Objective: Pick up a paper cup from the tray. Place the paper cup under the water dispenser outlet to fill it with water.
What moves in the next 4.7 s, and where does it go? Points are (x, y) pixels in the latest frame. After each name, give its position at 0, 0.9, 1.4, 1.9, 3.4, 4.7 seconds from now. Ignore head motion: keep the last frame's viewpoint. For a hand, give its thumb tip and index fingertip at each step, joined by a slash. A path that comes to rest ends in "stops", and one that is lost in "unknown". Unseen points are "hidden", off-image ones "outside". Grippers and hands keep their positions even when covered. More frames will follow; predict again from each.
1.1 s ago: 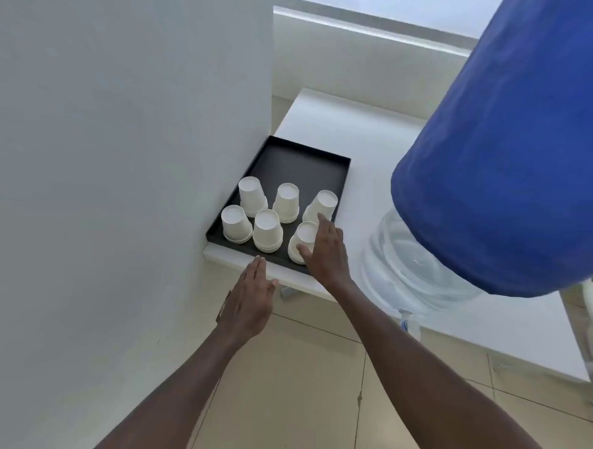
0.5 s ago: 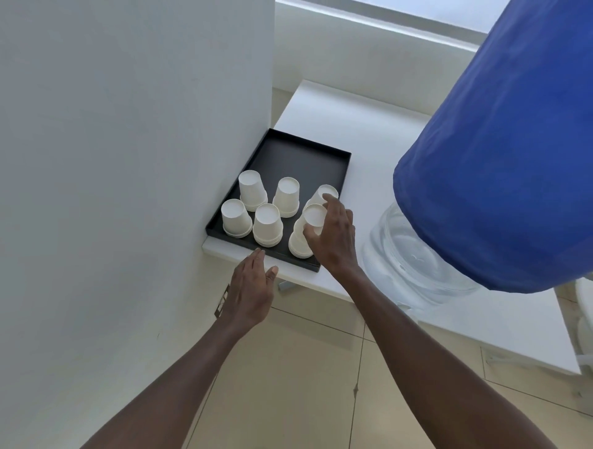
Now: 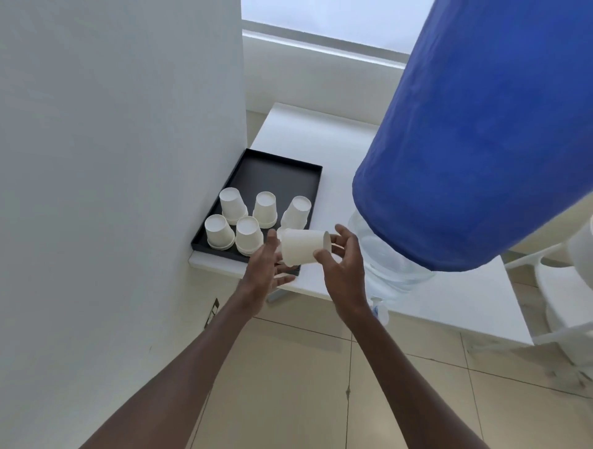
white paper cup: (303, 246) (408, 354) (397, 355) (376, 331) (376, 321) (378, 321)
left hand: (277, 229)/(293, 240) (415, 332)/(401, 341) (387, 336)/(382, 312) (390, 325)/(390, 312) (388, 311)/(385, 304) (387, 309)/(386, 305)
right hand: (319, 252)/(336, 225) (389, 368)/(405, 331) (385, 368)/(400, 344) (367, 342)/(381, 323) (367, 333)/(381, 314) (368, 332)/(382, 314)

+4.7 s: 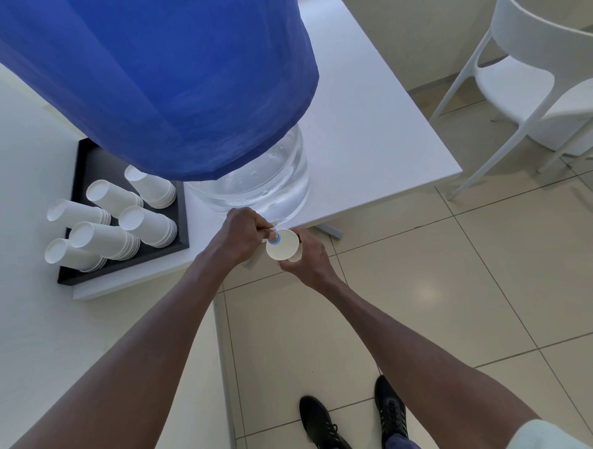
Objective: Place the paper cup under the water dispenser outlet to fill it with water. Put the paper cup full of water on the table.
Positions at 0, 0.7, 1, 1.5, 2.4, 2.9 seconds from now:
white paper cup: (284, 245) (283, 246) (286, 244) (289, 247) (375, 188) (385, 159)
left hand: (272, 233)/(273, 229) (271, 232)/(273, 229) (273, 235)/(275, 242) (279, 242)/(279, 240) (326, 221)/(312, 190) (330, 223)/(311, 191)
right hand: (278, 263)/(287, 236) (278, 263)/(287, 236) (279, 261)/(288, 235) (282, 265)/(289, 238) (360, 206)/(381, 175) (371, 173)/(394, 149)

